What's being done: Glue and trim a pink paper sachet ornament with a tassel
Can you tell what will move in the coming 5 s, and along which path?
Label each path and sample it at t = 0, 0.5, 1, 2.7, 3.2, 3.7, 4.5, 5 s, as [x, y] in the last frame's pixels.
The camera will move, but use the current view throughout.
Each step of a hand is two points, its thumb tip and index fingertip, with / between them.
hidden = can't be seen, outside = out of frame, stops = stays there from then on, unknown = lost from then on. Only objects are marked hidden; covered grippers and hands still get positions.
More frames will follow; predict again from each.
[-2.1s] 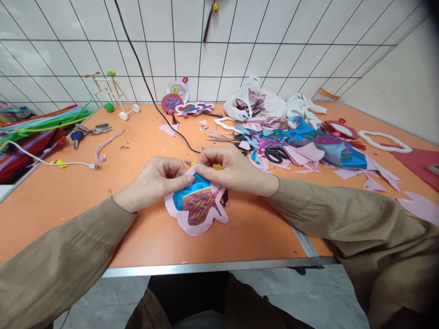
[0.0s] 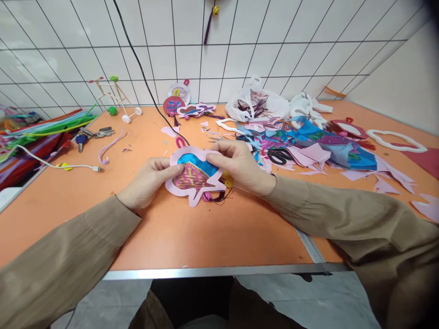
pink paper sachet ornament with tassel: [193, 175] [190, 181] [190, 178] hidden [206, 249] [201, 249] [207, 229] [206, 230]
yellow hot glue gun: [227, 181] [227, 181] [227, 181] [207, 172] [191, 163] [136, 163] [142, 162] [142, 162]
right hand: [205, 157]/[210, 162] [199, 163]/[207, 169] [199, 162]/[206, 170] [222, 179]/[209, 175] [204, 166]/[183, 151] [143, 151]/[145, 147] [240, 141]/[233, 141] [278, 144]/[277, 147]

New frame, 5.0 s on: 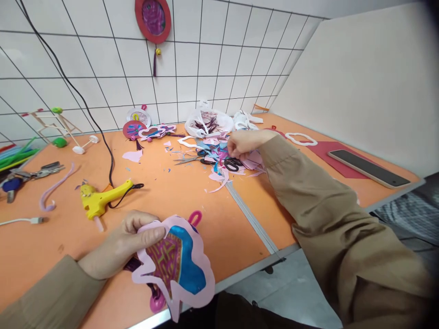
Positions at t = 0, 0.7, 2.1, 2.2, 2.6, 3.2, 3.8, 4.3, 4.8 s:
pink paper sachet ornament with tassel: [174, 261] [176, 264] [165, 221] [164, 221] [159, 217] [153, 205] [154, 203] [161, 222] [156, 218]
black-handled scissors: [199, 159] [192, 159] [164, 187] [164, 185] [160, 184] [151, 182] stops
left hand: [167, 228]/[154, 252] [172, 231]/[154, 253] [154, 204]/[158, 222] [153, 203]/[156, 220] [148, 200]/[152, 219] [140, 195]/[154, 206] [142, 202]/[157, 202] [150, 209]/[158, 226] [147, 203]/[156, 217]
right hand: [231, 156]/[231, 159] [198, 157]/[192, 158] [177, 178]/[170, 175] [178, 183]/[175, 182] [187, 191]/[186, 190] [173, 169]/[170, 170] [160, 194]/[159, 194] [154, 194]/[176, 204] [163, 183]/[181, 195]

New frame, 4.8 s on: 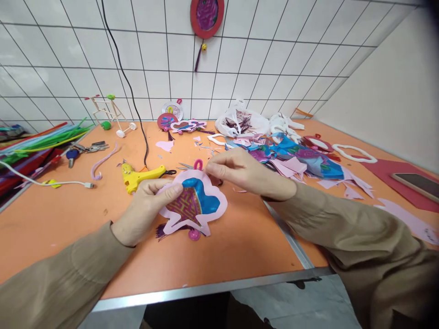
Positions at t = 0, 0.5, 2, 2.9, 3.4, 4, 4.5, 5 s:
pink paper sachet ornament with tassel: [193, 201] [193, 209] [192, 199] [187, 205] [187, 213] [184, 210] [186, 217] [187, 210]
black-handled scissors: [190, 167] [198, 168] [214, 144] [219, 167] [230, 158] [222, 176] [216, 190] [205, 178]
left hand: [187, 185]/[191, 200] [192, 192]/[185, 211] [180, 176]/[186, 183] [189, 189]/[187, 202] [190, 201]/[197, 198] [188, 196]/[191, 199] [186, 201]/[183, 210] [188, 191]/[184, 198]
right hand: [204, 170]/[216, 185] [209, 172]/[207, 171] [212, 161]/[211, 150] [206, 191]/[202, 171] [239, 186]/[211, 167] [228, 204]/[225, 187] [224, 218]/[211, 200] [212, 199]/[208, 193]

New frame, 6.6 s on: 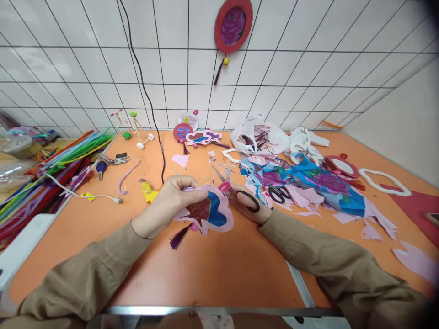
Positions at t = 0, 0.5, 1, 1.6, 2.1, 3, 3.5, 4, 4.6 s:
pink paper sachet ornament with tassel: [206, 208] [206, 191] [206, 191] [204, 193] [198, 190] [192, 190] stops
black-handled scissors: [230, 187] [234, 141] [224, 170] [232, 162] [225, 178] [219, 180] stops
left hand: [210, 193]/[200, 199] [212, 174]/[206, 180] [215, 180]/[208, 188] [212, 178]/[209, 186] [208, 177]/[205, 184] [201, 178]/[197, 186] [199, 179]/[194, 185] [199, 178]/[193, 184] [198, 179]/[189, 182]
right hand: [238, 194]/[220, 198] [230, 156]/[218, 151] [215, 180]/[210, 164] [229, 182]/[215, 167] [226, 193]/[214, 186] [222, 201]/[214, 194] [221, 199]/[218, 195] [220, 200]/[219, 195] [221, 198]/[214, 193]

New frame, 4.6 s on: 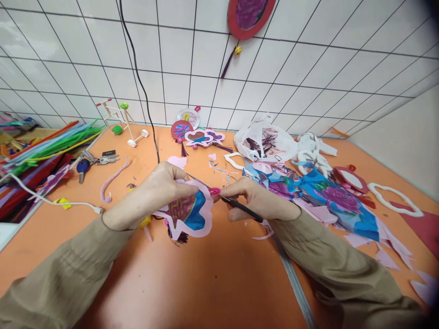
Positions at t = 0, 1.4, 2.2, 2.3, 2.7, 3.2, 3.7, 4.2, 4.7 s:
pink paper sachet ornament with tassel: [187, 208] [185, 203] [182, 206] [182, 206] [180, 207] [178, 212] stops
left hand: [197, 194]/[186, 198] [199, 188]/[191, 192] [193, 189]/[182, 193] [192, 189]/[181, 193] [192, 191]/[182, 195] [189, 194]/[170, 196] [189, 195]/[178, 198] stops
right hand: [225, 223]/[215, 209] [227, 219]/[218, 207] [230, 223]/[220, 209] [230, 224]/[221, 210] [231, 229]/[221, 212] [231, 230]/[223, 213] stops

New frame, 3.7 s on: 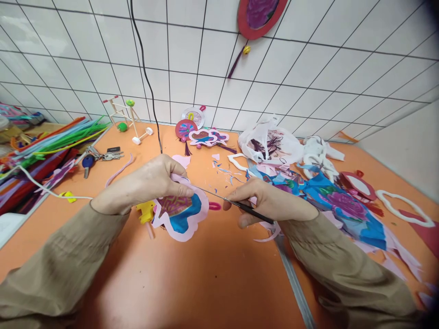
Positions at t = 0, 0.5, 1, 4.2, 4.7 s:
pink paper sachet ornament with tassel: [180, 210] [179, 210] [178, 209] [208, 196] [210, 205]
black-handled scissors: [226, 199] [228, 200] [227, 201] [241, 165] [248, 164]
left hand: [191, 193]/[181, 196] [192, 194]/[181, 197] [192, 194]/[181, 198] [193, 155]/[187, 131] [211, 174]/[206, 185]
right hand: [235, 231]/[225, 212] [237, 232]/[225, 213] [236, 231]/[225, 214] [231, 187]/[226, 173] [247, 179]/[228, 174]

